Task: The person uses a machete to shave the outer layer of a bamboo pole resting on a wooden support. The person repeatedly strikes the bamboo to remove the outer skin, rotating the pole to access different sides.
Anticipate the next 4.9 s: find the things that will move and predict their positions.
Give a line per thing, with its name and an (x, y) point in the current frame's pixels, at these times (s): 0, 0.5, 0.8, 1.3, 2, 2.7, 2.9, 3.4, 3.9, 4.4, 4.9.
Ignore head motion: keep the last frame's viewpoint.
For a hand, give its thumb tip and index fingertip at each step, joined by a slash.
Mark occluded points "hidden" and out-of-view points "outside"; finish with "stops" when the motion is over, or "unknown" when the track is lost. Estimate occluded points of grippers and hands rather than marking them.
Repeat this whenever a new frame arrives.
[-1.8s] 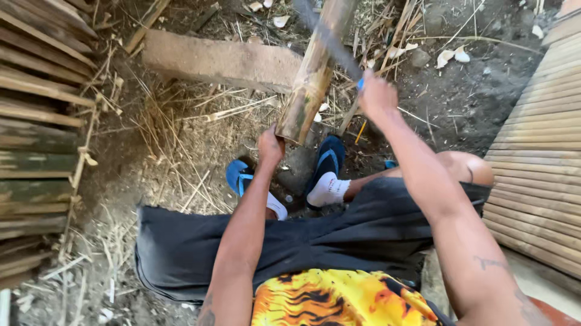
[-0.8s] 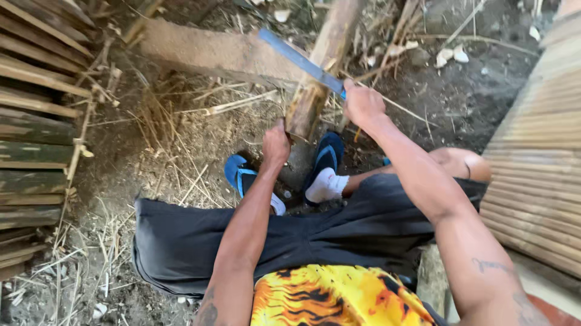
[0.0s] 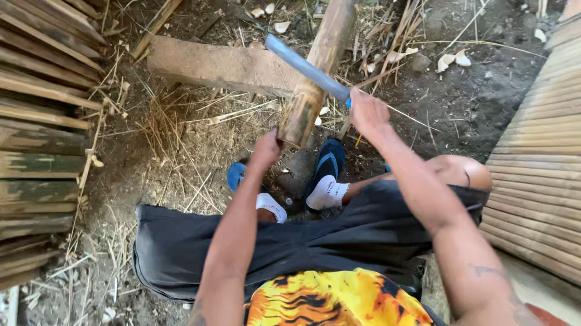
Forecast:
machete with blue handle: (313, 73) (325, 61) (342, 54) (299, 68) (264, 56) (223, 125) (248, 60) outside (237, 62) outside (255, 37)
bamboo pole: (317, 72) (323, 26) (306, 7) (247, 86) (219, 119) (217, 128) (218, 130) (215, 126) (220, 120) (219, 124) (218, 134)
left hand: (282, 143)/(278, 134) (318, 104)/(287, 59) (291, 97)/(269, 30) (216, 181)/(195, 129) (211, 192)/(179, 160) (221, 176)/(182, 157) (222, 177)/(184, 153) (220, 173)/(181, 151) (216, 174)/(185, 153) (218, 179)/(189, 158) (216, 188)/(184, 164)
right hand: (359, 104)/(359, 97) (336, 115)/(344, 110) (342, 111)/(349, 107) (333, 114)/(343, 99) (293, 86)/(305, 74) (271, 124)/(280, 114) (277, 85)/(287, 65) (331, 25)/(345, 34) (266, 89)/(281, 76) (332, 20)/(335, 38) (294, 50)/(310, 52)

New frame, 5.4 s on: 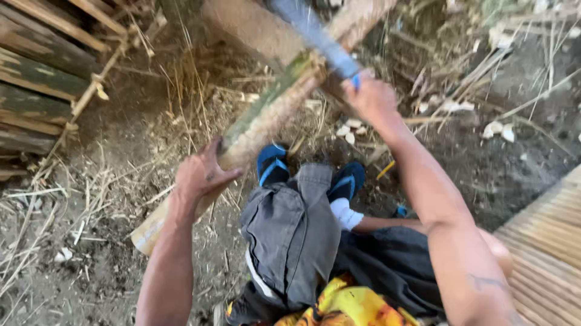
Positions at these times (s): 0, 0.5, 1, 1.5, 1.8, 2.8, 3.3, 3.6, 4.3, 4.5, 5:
machete with blue handle: (322, 43) (346, 41) (373, 33) (322, 51) (259, 118) (268, 107) (294, 90) (326, 52) (308, 65) (272, 115) (269, 112)
left hand: (241, 175)/(217, 139) (241, 174)/(218, 135) (248, 173)/(224, 147) (242, 167)/(211, 124) (237, 164)/(215, 132) (251, 165)/(222, 126) (252, 162)/(224, 126) (253, 164)/(226, 126) (249, 176)/(227, 132) stops
right hand: (347, 78)/(363, 80) (353, 71)/(366, 77) (373, 65)/(386, 78) (342, 94)/(355, 81) (309, 123)/(312, 115) (319, 103)/(337, 101) (324, 118)/(341, 115) (350, 87)/(366, 81) (331, 106)/(346, 104) (319, 113)/(336, 109) (314, 129)/(330, 125)

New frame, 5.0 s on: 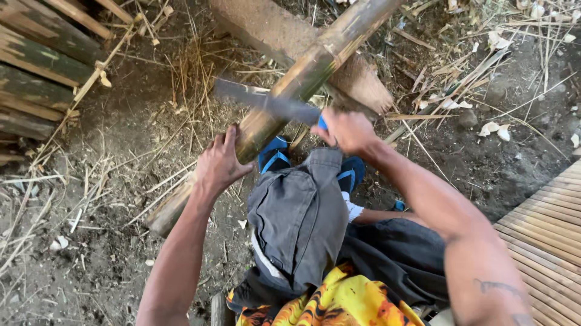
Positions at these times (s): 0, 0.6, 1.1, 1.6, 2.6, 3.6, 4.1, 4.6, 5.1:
machete with blue handle: (275, 104) (288, 98) (301, 79) (399, 37) (285, 102) (279, 99) (312, 78) (310, 62) (319, 52)
left hand: (253, 167)/(230, 127) (254, 165)/(233, 123) (252, 164)/(231, 115) (257, 166)/(231, 123) (261, 165)/(235, 127) (252, 159)/(227, 121) (254, 158)/(230, 117) (254, 152)/(231, 110) (252, 154)/(229, 118)
right hand: (320, 122)/(335, 118) (331, 115)/(342, 107) (334, 103)/(344, 99) (393, 69)/(405, 78) (329, 122)/(342, 113) (316, 125)/(331, 116) (346, 105)/(361, 103) (347, 87)/(363, 90) (349, 83)/(360, 82)

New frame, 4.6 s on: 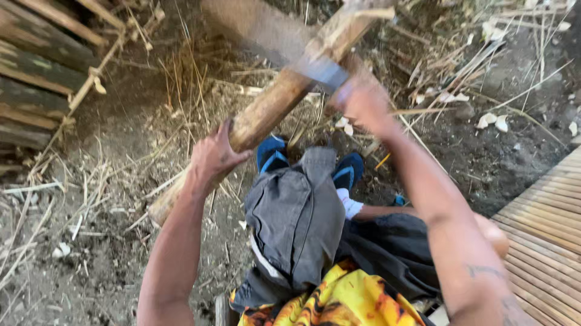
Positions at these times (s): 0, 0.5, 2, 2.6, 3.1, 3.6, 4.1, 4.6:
machete with blue handle: (304, 62) (312, 52) (366, 42) (346, 45) (376, 36) (380, 30) (322, 55) (350, 39)
left hand: (251, 155)/(226, 114) (249, 157)/(226, 122) (250, 163)/(227, 124) (253, 168)/(232, 128) (254, 165)/(235, 124) (254, 166)/(234, 125) (257, 165)/(234, 122) (256, 164)/(229, 122)
right hand: (343, 86)/(359, 88) (344, 82)/(356, 79) (381, 92)/(396, 82) (360, 83)/(377, 87) (371, 68)/(384, 77) (379, 66)/(393, 72) (343, 98)/(356, 102) (368, 77)/(382, 84)

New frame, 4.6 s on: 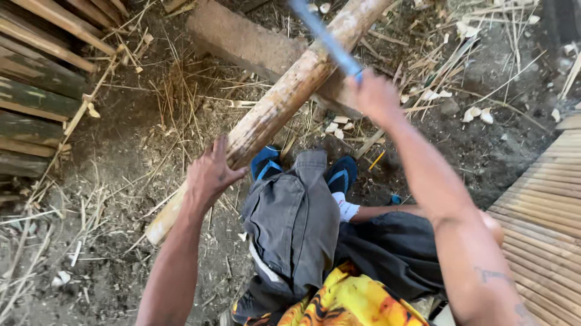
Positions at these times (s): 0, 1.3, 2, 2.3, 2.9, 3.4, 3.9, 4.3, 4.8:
machete with blue handle: (330, 43) (321, 55) (333, 62) (355, 44) (335, 49) (329, 55) (330, 45) (265, 124) (265, 124)
bamboo pole: (264, 118) (266, 116) (267, 117) (271, 120) (276, 125) (270, 123) (259, 125) (262, 122) (262, 127)
left hand: (249, 172)/(219, 133) (247, 168)/(222, 130) (251, 172)/(218, 128) (251, 179)/(224, 133) (258, 183)/(233, 143) (253, 180)/(226, 142) (244, 180)/(216, 138) (247, 180)/(217, 142) (248, 181)/(220, 144)
right hand: (350, 77)/(365, 83) (343, 90)/(357, 75) (361, 95)/(375, 93) (370, 84)/(385, 89) (355, 85)/(371, 88) (354, 89)/(369, 93) (351, 83)/(354, 89) (313, 135)/(328, 124) (315, 132)/(323, 123)

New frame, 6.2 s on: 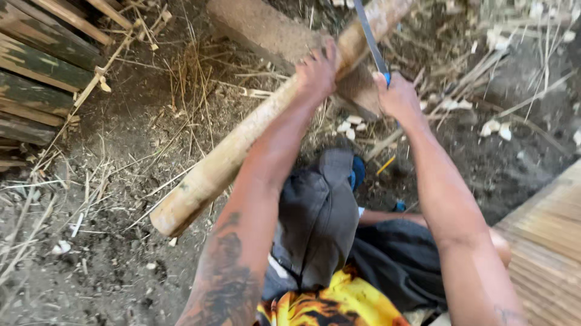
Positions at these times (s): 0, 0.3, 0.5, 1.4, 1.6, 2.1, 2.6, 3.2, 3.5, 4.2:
machete with blue handle: (371, 41) (371, 40) (354, 39) (282, 91) (354, 37) (314, 90) (285, 106) (311, 56) (296, 56) (280, 109)
bamboo pole: (272, 114) (226, 151) (216, 170) (252, 150) (251, 149) (254, 148) (251, 146) (248, 146) (251, 140) (252, 139)
left hand: (328, 86)/(328, 38) (275, 131)/(267, 89) (233, 179)/(216, 125) (267, 162)/(240, 134) (266, 163)/(238, 135) (265, 159)/(238, 132) (261, 158)/(236, 128) (259, 158)/(234, 128) (259, 155)/(235, 126) (252, 152)/(235, 125)
right hand: (376, 75)/(388, 82) (377, 84)/(392, 70) (375, 88)/(389, 72) (314, 118)/(332, 101) (362, 70)/(385, 64) (340, 108)/(360, 97) (326, 111)/(343, 97) (349, 73)/(368, 71) (326, 91)/(347, 82) (328, 94)/(348, 87)

